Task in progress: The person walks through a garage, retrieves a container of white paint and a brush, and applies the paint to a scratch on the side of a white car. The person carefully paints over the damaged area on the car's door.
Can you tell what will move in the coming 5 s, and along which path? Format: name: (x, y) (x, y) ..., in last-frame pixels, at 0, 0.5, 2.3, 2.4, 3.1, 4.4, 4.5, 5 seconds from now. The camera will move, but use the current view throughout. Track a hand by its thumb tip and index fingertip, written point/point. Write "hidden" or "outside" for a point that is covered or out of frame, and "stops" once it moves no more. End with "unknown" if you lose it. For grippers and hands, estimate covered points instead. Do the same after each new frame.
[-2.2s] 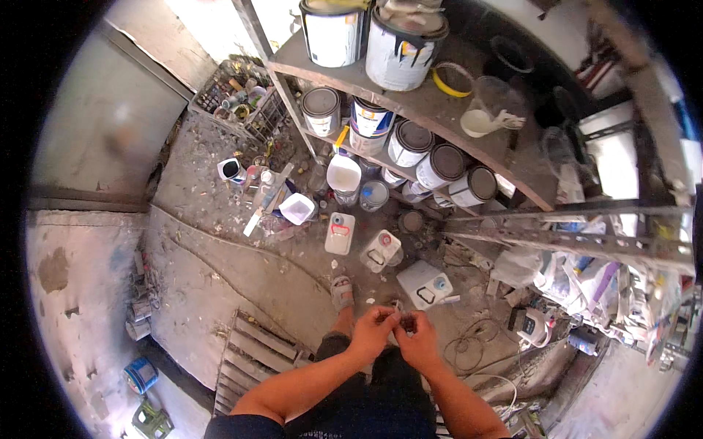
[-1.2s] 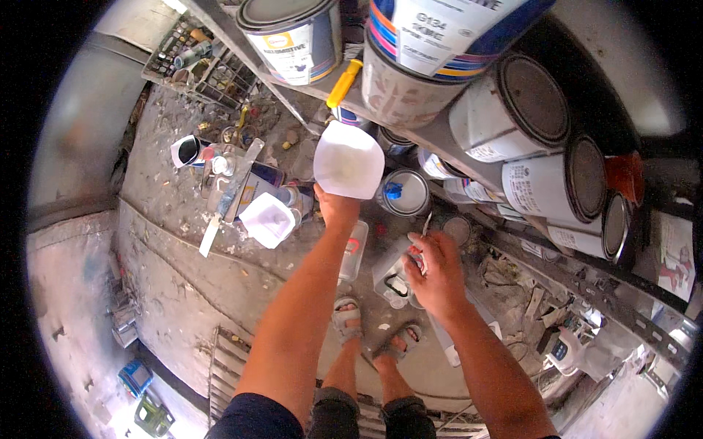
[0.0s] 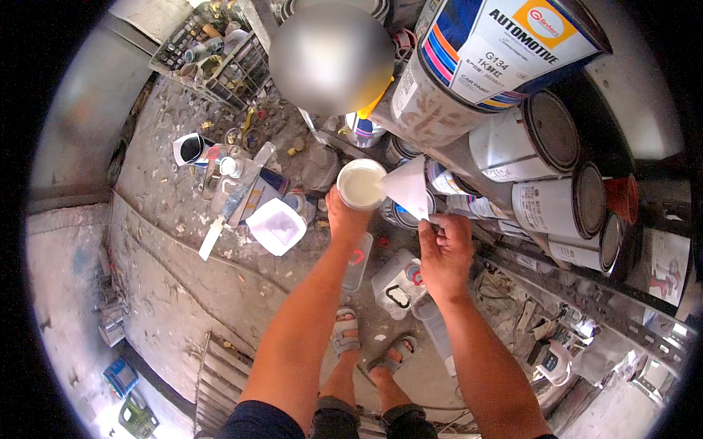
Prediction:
clear plastic cup of white paint: (361, 184) (358, 183) (301, 423) (305, 434) hidden hidden hidden hidden
white paper cone paint strainer: (406, 185) (396, 185) (377, 278) (377, 278) (377, 278) hidden hidden hidden
small thin touch-up brush: (435, 227) (418, 229) (433, 360) (437, 370) hidden hidden hidden hidden
left hand: (376, 202)/(355, 180) (376, 202)/(354, 178) (329, 410)/(295, 388) (332, 417)/(296, 396) unknown
right hand: (421, 226)/(429, 218) (409, 226)/(415, 217) (425, 366)/(431, 357) (429, 374)/(435, 364) unknown

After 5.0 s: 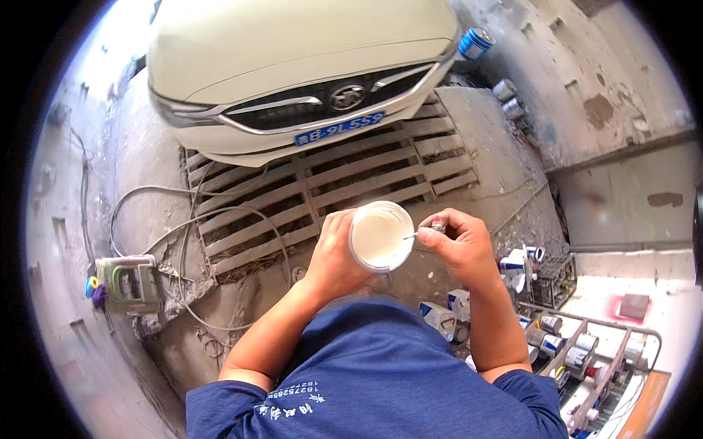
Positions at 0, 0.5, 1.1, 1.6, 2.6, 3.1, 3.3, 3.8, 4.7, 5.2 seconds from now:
clear plastic cup of white paint: (381, 236) (213, 232) (147, 195) (107, 178) (71, 173) (75, 138) (76, 133) (69, 130) (76, 102) (81, 82)
small thin touch-up brush: (424, 232) (227, 211) (147, 169) (102, 154) (67, 150) (73, 120) (74, 116) (69, 110) (74, 90) (83, 67)
left hand: (383, 256)/(372, 215) (229, 246)/(196, 214) (158, 202)/(133, 188) (114, 182)/(98, 176) (74, 175)/(68, 173) (78, 140)/(72, 138) (78, 135)/(73, 133) (70, 133)/(67, 130) (76, 104)/(74, 102) (82, 83)/(80, 82)
right hand: (420, 235)/(423, 230) (228, 216)/(227, 208) (147, 173)/(148, 167) (100, 156)/(105, 151) (65, 152)/(68, 147) (71, 121)/(75, 118) (73, 117)/(76, 114) (68, 110)/(70, 109) (75, 91)/(74, 88) unknown

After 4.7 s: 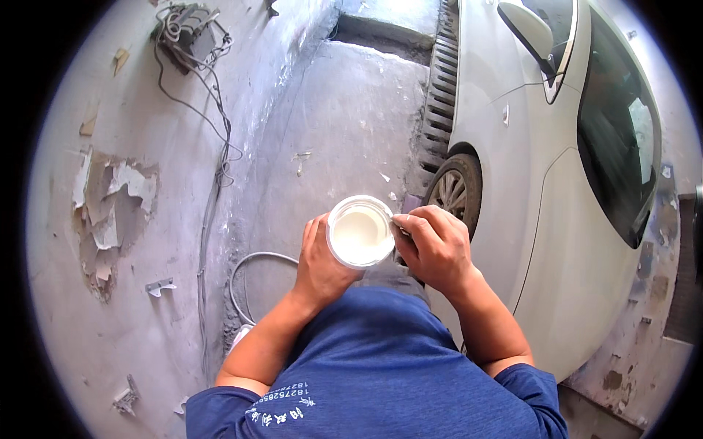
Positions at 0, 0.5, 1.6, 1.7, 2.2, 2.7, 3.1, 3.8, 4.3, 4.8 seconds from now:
clear plastic cup of white paint: (360, 232) (401, 164) (368, 50) (374, 46) (407, 30) (414, 22) (415, 7) outside (422, 1) (421, 5)
small thin touch-up brush: (397, 223) (457, 150) (424, 29) (425, 32) (447, 33) (467, 19) outside outside outside (450, 10)
left hand: (366, 252)/(347, 218) (408, 190)/(391, 147) (369, 67)/(365, 38) (374, 62)/(372, 32) (408, 46)/(402, 13) (416, 32)/(410, 14) (413, 17)/outside (416, 8)/outside (418, 10)/outside (420, 13)/outside
right hand: (398, 230)/(400, 220) (450, 157)/(458, 145) (426, 26)/(427, 33) (426, 29)/(427, 36) (446, 31)/(450, 35) (470, 20)/(471, 21) outside outside outside/(439, 1) (450, 8)/(453, 14)

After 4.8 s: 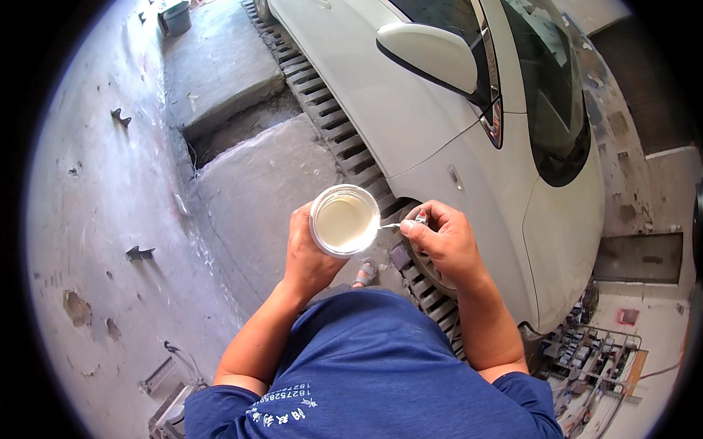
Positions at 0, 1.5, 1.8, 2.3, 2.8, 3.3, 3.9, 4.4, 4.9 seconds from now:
clear plastic cup of white paint: (344, 221) (328, 205) (344, 191) (347, 185) stops
small thin touch-up brush: (403, 224) (494, 168) (482, 150) (469, 141) stops
left hand: (357, 240)/(334, 203) (338, 214)/(327, 196) (351, 200)/(346, 185) (353, 194)/(351, 182) stops
right hand: (403, 226)/(408, 224) (493, 171)/(496, 170) (481, 152)/(484, 151) (468, 145)/(471, 145) stops

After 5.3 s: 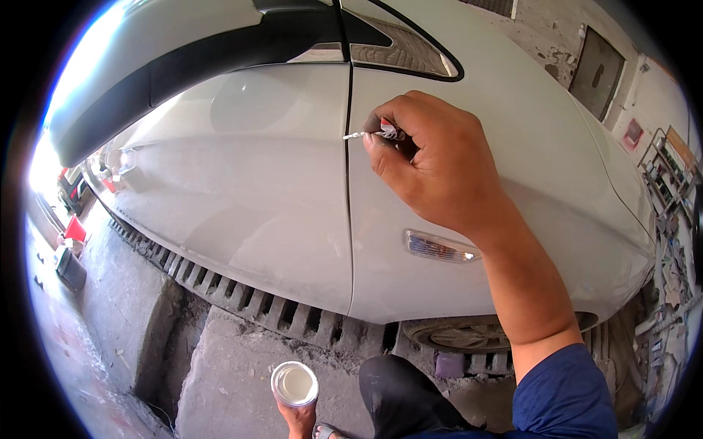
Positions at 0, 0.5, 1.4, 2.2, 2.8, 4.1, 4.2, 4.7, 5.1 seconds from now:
small thin touch-up brush: (371, 134) (371, 134) (371, 129) (375, 130) (377, 130) (377, 200) (376, 200) (370, 205) (369, 197)
right hand: (373, 138)/(383, 133) (375, 142)/(383, 137) (374, 136)/(382, 128) (382, 139)/(391, 132) (381, 137)/(392, 131) (382, 207)/(384, 199) (381, 208)/(383, 200) (378, 210)/(377, 203) (376, 206)/(377, 198)

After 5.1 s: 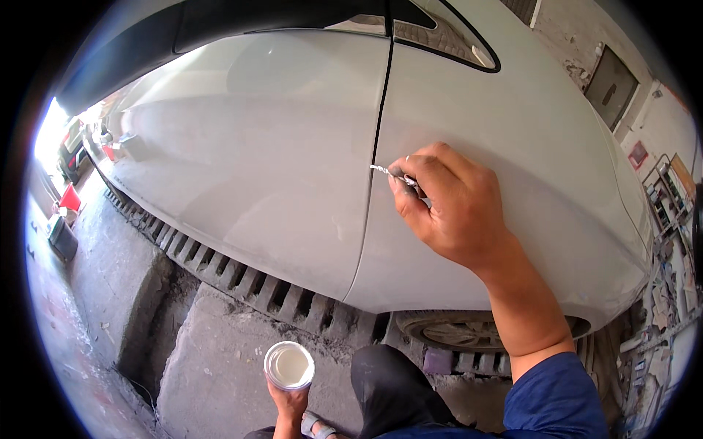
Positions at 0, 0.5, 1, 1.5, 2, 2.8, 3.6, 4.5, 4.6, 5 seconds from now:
clear plastic cup of white paint: (289, 365) (287, 366) (287, 366) (287, 366) (287, 365) (304, 374) (308, 367) (302, 366) (304, 365) (295, 366)
small thin touch-up brush: (394, 175) (394, 176) (394, 167) (393, 165) (396, 167) (323, 373) (323, 364) (330, 357) (334, 353) (431, 235)
right hand: (399, 184)/(404, 176) (399, 185)/(402, 176) (398, 176)/(403, 169) (399, 174)/(402, 167) (402, 174)/(408, 169) (327, 377)/(320, 368) (324, 369)/(324, 360) (335, 358)/(337, 351) (340, 356)/(342, 348) (431, 249)/(439, 242)

